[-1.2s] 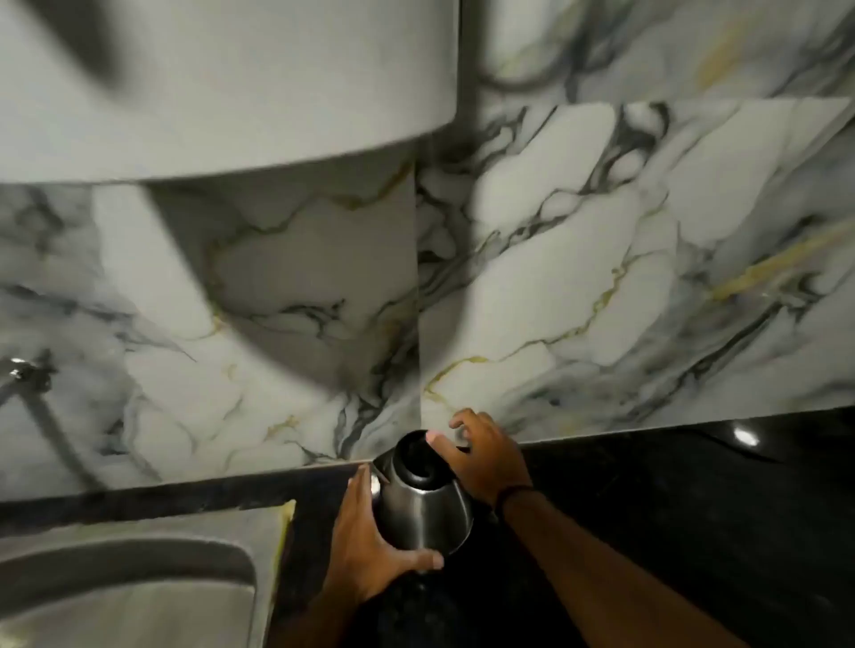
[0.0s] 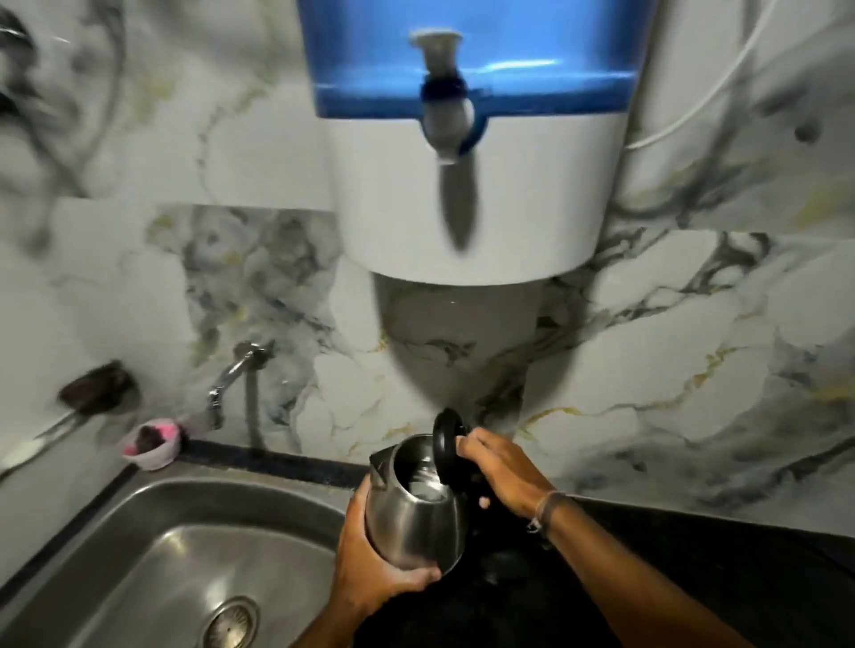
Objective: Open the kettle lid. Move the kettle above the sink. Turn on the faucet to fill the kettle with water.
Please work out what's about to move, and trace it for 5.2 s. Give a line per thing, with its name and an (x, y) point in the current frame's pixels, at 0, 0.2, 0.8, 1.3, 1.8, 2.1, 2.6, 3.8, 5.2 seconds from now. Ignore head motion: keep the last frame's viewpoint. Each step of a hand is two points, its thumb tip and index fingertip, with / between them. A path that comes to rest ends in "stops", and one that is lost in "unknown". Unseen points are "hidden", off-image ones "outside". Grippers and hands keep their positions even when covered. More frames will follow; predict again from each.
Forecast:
steel electric kettle with black lid: (417, 510) (333, 525) (186, 539) (177, 527) (189, 509) (175, 499) (178, 493) (192, 495) (198, 498)
left hand: (442, 572)/(391, 469) (363, 598)/(299, 481) (206, 606)/(175, 498) (137, 528)/(163, 468) (210, 426)/(219, 416) (218, 431)/(221, 415) (212, 421)/(236, 403) (210, 422)/(237, 414) (150, 486)/(191, 450)
right hand: (453, 443)/(470, 467) (378, 449)/(380, 478) (231, 464)/(222, 501) (222, 467)/(220, 483) (227, 449)/(236, 469) (219, 441)/(220, 459) (225, 441)/(222, 456) (229, 442)/(243, 461) (234, 443)/(247, 467)

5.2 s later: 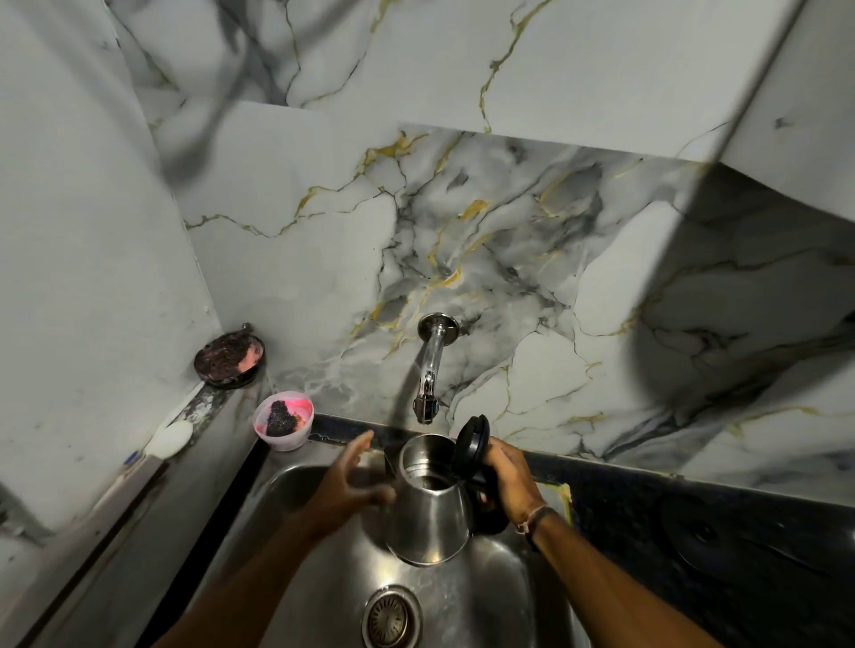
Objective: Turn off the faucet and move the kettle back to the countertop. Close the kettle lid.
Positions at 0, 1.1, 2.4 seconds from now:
steel electric kettle with black lid: (432, 505) (636, 525) (763, 517)
left hand: (405, 499)/(372, 438) (658, 590)/(600, 474) (794, 568)/(701, 483)
right hand: (476, 444)/(467, 465) (670, 468)/(699, 493) (795, 480)/(800, 489)

